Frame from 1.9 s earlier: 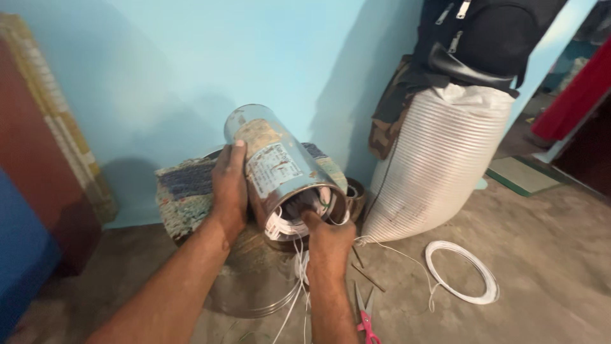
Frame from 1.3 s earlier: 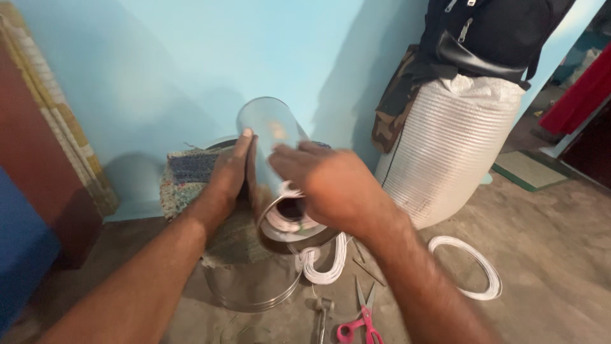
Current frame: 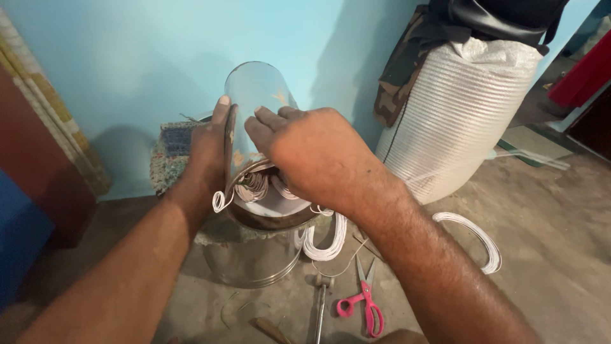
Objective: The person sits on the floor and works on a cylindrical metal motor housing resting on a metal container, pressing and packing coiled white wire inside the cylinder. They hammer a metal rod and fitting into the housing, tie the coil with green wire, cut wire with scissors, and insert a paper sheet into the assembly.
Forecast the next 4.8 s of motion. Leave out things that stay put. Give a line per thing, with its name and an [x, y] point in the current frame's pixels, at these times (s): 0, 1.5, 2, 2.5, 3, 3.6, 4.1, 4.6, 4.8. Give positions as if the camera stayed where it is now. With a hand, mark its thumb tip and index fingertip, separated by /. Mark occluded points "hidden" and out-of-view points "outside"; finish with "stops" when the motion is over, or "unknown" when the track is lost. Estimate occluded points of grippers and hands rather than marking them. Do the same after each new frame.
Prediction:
blue cylindrical metal motor housing: [265, 143] [278, 135] [296, 143] [273, 138] [259, 142] [253, 148] stops
folded white paper sheet: hidden hidden hidden outside outside [260, 324] [234, 325] [261, 340] [272, 337]
left hand: [224, 103]/[244, 115] [292, 123]/[298, 117] [363, 122]/[341, 138] [275, 116]/[291, 119] [227, 118]/[258, 123] unknown
right hand: [282, 166]/[262, 125] [280, 208]/[281, 194] [328, 175]/[356, 166] [305, 239]/[317, 218] outside/[265, 335] [313, 330]/[315, 308] [349, 325]/[356, 303] [329, 313]/[337, 286] [308, 313]/[313, 282]

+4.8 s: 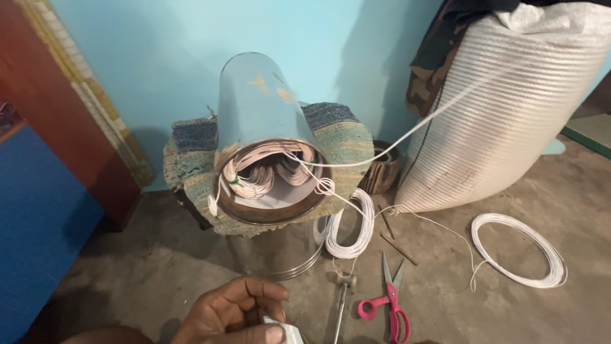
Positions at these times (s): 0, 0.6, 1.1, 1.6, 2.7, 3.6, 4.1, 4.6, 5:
folded white paper sheet: [286, 334] [311, 289] [293, 248] [315, 241] [306, 258] [303, 255] [310, 250] [307, 251] [293, 247]
left hand: [271, 329]/[280, 294] [279, 167]/[310, 127] [237, 186]/[254, 144] [231, 138]/[249, 124] [235, 44]/[242, 65] [232, 47]/[236, 68] [232, 44]/[239, 66] stops
right hand: [329, 314]/[337, 282] [315, 320]/[315, 256] [288, 265]/[276, 210] [312, 263]/[297, 206] [282, 222]/[268, 204] [277, 216]/[261, 179] [281, 223]/[265, 193] [276, 214]/[269, 199] [249, 199]/[273, 182]

